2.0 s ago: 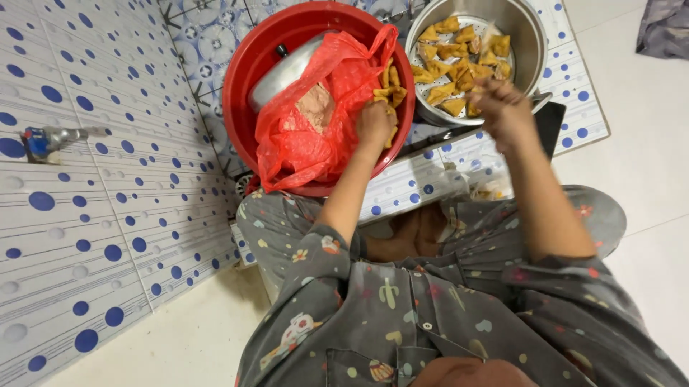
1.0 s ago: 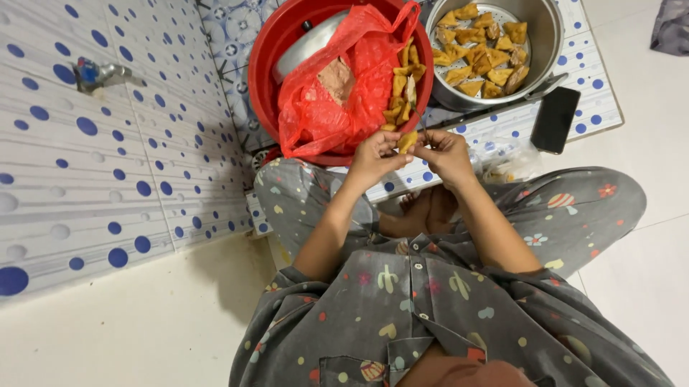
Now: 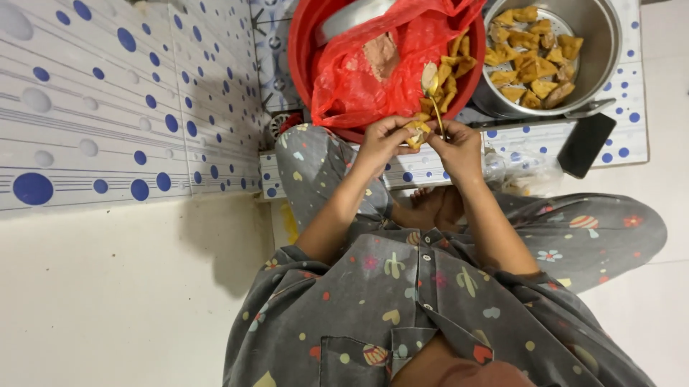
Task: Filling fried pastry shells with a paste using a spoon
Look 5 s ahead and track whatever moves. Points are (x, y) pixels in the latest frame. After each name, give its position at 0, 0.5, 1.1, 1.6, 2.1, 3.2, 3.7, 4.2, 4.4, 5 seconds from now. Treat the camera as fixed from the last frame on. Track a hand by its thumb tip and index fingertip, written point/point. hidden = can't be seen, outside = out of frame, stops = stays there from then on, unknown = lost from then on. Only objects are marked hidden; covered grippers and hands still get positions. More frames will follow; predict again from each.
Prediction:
gold spoon: (435, 103) (406, 109) (397, 51) (383, 46) (389, 56) (394, 80) (402, 102) (404, 106) (404, 112) (419, 122)
triangular fried pastry shell: (417, 133) (390, 137) (373, 125) (370, 120) (369, 120) (368, 97) (377, 102) (381, 103) (381, 105) (373, 102)
left hand: (412, 130)/(415, 119) (383, 135)/(386, 127) (370, 126)/(369, 117) (362, 122)/(365, 110) (362, 122)/(363, 109) (361, 92)/(360, 92) (367, 93)/(370, 96) (366, 99)/(373, 99) (364, 101)/(371, 101) (357, 99)/(366, 98)
right hand: (429, 136)/(431, 126) (397, 137)/(405, 129) (410, 71)/(407, 65) (392, 55)/(384, 47) (400, 60)/(386, 58) (411, 92)/(407, 85) (416, 120)/(410, 108) (422, 124)/(412, 109) (422, 126)/(411, 112) (442, 135)/(431, 120)

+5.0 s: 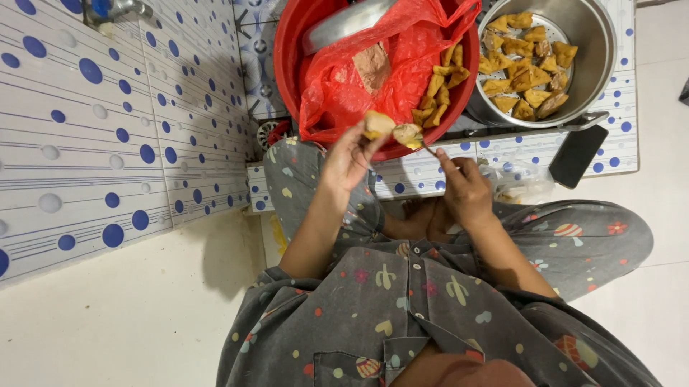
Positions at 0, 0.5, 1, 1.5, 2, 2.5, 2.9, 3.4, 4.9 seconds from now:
gold spoon: (427, 149) (417, 152) (427, 150) (433, 127) (420, 155) (431, 150) (436, 138) (436, 138) (585, 52)
triangular fried pastry shell: (378, 125) (384, 128) (372, 127) (389, 141) (389, 142) (388, 147) (396, 155) (423, 168) hidden
left hand: (362, 122)/(371, 120) (374, 132)/(370, 115) (363, 126)/(359, 114) (378, 138)/(379, 129) (380, 140)/(381, 127) (379, 145)/(382, 134) (384, 144)/(395, 141) (416, 158)/(426, 153) (444, 93)/(440, 84)
right hand: (450, 162)/(439, 148) (438, 170)/(429, 160) (450, 166)/(442, 157) (457, 148)/(443, 135) (445, 170)/(435, 162) (458, 163)/(447, 156) (442, 163)/(441, 140) (432, 176)/(436, 119) (569, 80)/(576, 66)

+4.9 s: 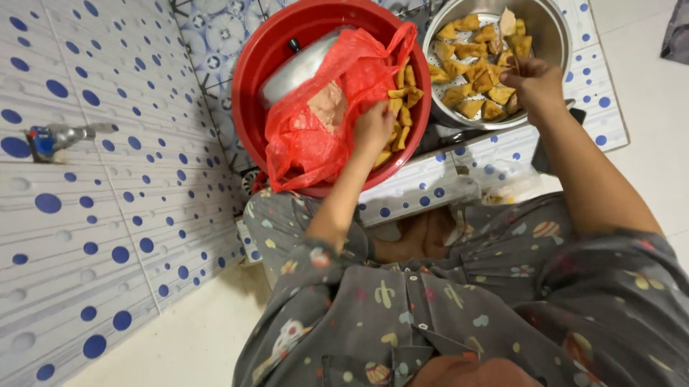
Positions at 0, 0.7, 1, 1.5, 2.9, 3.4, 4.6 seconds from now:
gold spoon: (512, 48) outside (572, 164) (594, 209) (359, 117) (344, 92) (345, 99)
triangular fried pastry shell: (394, 108) (364, 152) (363, 205) (364, 228) (347, 148) (345, 126) (347, 131)
left hand: (392, 113)/(387, 105) (363, 158)/(362, 149) (357, 211)/(359, 195) (365, 236)/(365, 214) (353, 162)/(347, 141) (348, 133)/(339, 115) (340, 131)/(339, 120)
right hand: (505, 77)/(509, 62) outside (574, 185)/(565, 176) (601, 233)/(588, 229) (360, 161)/(363, 138) (347, 126)/(352, 117) (362, 129)/(354, 120)

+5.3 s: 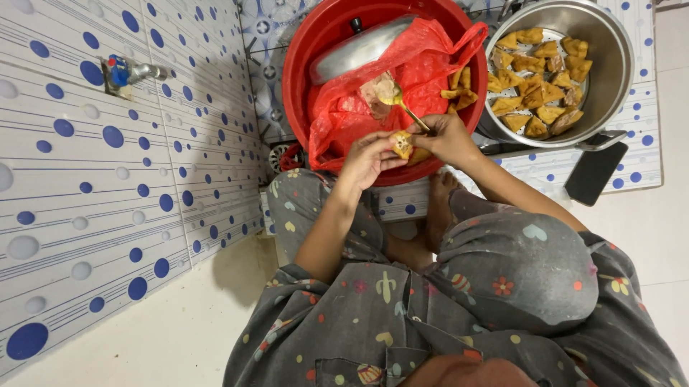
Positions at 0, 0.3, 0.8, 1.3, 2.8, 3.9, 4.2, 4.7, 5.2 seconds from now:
gold spoon: (406, 109) (407, 112) (394, 92) (386, 99) (398, 120) (416, 110) (406, 123) (405, 136) (397, 85)
triangular fried pastry shell: (402, 144) (394, 145) (377, 152) (377, 151) (373, 121) (343, 108) (364, 113) (367, 119) (359, 117)
left hand: (395, 139)/(398, 133) (389, 144)/(388, 135) (375, 152)/(372, 143) (374, 150)/(372, 141) (361, 117)/(365, 118) (332, 111)/(333, 106) (358, 116)/(352, 102) (364, 121)/(356, 109) (352, 124)/(347, 110)
right hand: (413, 141)/(411, 131) (415, 139)/(414, 128) (412, 99)/(410, 99) (400, 111)/(401, 107) (419, 135)/(413, 127) (438, 123)/(430, 117) (433, 135)/(426, 129) (428, 145)/(421, 141) (419, 97)/(418, 87)

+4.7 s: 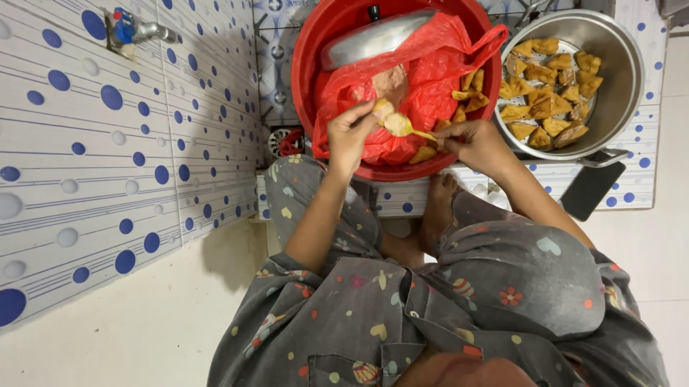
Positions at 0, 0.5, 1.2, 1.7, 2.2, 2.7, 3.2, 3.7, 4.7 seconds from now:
gold spoon: (420, 133) (414, 81) (401, 84) (409, 94) (416, 101) (413, 123) (428, 120) (423, 126) (425, 130)
triangular fried pastry shell: (383, 111) (375, 108) (360, 116) (361, 117) (365, 116) (387, 118) (376, 111) (384, 110) (394, 127)
left hand: (380, 112)/(373, 99) (368, 114)/(365, 99) (355, 121)/(351, 107) (355, 122)/(351, 109) (358, 113)/(358, 109) (372, 111)/(376, 113) (360, 110)/(366, 108) (374, 111)/(369, 98) (383, 123)/(381, 108)
right hand: (442, 145)/(436, 140) (435, 96)/(435, 85) (420, 90)/(423, 92) (423, 100)/(419, 95) (439, 114)/(436, 107) (431, 135)/(425, 127) (454, 129)/(445, 128) (448, 139)/(442, 130) (451, 145)/(443, 137)

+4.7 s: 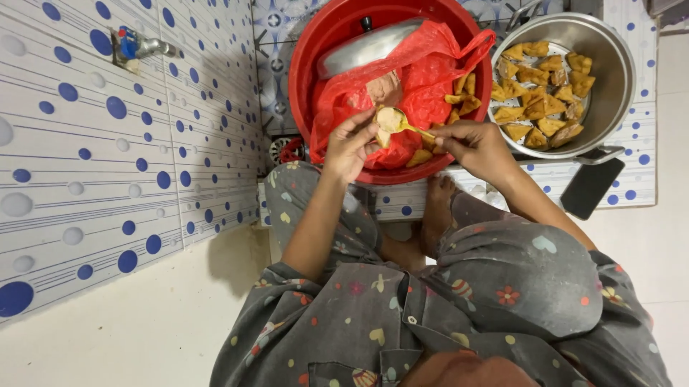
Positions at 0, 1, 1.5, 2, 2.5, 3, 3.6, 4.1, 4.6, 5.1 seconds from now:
gold spoon: (415, 130) (423, 123) (555, 77) (555, 84) (483, 96) (467, 104) (446, 113) (438, 118) (440, 110) (432, 115)
triangular fried pastry shell: (384, 128) (424, 153) (541, 96) (532, 95) stops
triangular fried pastry shell: hidden hidden hidden (437, 135) (439, 118) (439, 126) (432, 134) (431, 136) (427, 136) (425, 142)
left hand: (374, 125)/(372, 110) (410, 140)/(422, 146) (401, 138)/(414, 131) (427, 134)/(431, 121) (438, 126)/(441, 114) (426, 128)/(423, 122) (431, 140)/(425, 123) (437, 153)/(430, 123) (421, 138)/(428, 120) (417, 140)/(421, 129)
right hand: (441, 143)/(433, 136) (432, 164)/(434, 102) (524, 103)/(564, 65) (534, 109)/(563, 82) (472, 118)/(477, 114) (443, 138)/(459, 114) (433, 147)/(441, 134) (441, 148)/(439, 141) (435, 141)/(436, 133) (433, 143)/(434, 136)

